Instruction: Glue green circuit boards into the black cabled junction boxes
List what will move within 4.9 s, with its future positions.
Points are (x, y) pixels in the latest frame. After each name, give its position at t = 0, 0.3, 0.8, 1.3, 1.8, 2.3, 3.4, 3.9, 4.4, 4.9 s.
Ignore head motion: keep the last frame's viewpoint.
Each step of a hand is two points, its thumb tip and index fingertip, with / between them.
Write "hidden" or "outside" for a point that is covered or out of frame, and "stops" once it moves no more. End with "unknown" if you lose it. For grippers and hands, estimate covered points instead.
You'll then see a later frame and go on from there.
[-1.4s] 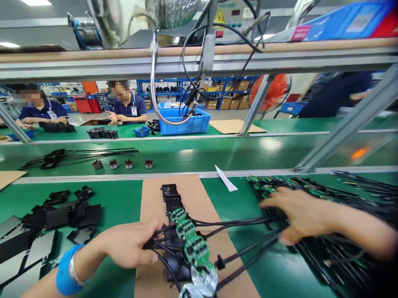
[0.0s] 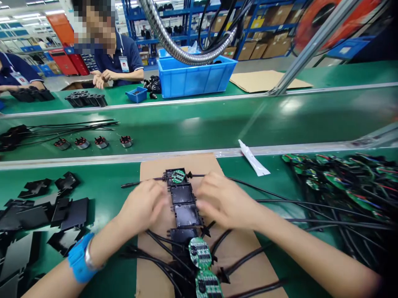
round green circuit board with black cables: (200, 252) (202, 258) (182, 191) (186, 196) (180, 193) (176, 196) stops
round green circuit board with black cables: (208, 286) (208, 286) (208, 286) (208, 286) (208, 286) (208, 286) (183, 217) (172, 219) (178, 217) (178, 217)
round green circuit board with black cables: hidden hidden hidden hidden outside outside outside outside (205, 296) outside
left hand: (166, 202)/(165, 197) (177, 262)/(178, 250) (159, 192)/(160, 194) (165, 196)/(162, 197) (158, 196)/(155, 198) (171, 232)/(169, 226) (153, 213)/(153, 217) (144, 215)/(143, 220) (178, 274)/(180, 265) (173, 270)/(182, 266)
right hand: (199, 204)/(198, 200) (214, 266)/(212, 258) (192, 191)/(193, 185) (204, 190)/(204, 194) (196, 191)/(198, 196) (200, 236)/(202, 228) (202, 221)/(195, 221) (190, 219)/(186, 218) outside/(195, 277) outside/(199, 285)

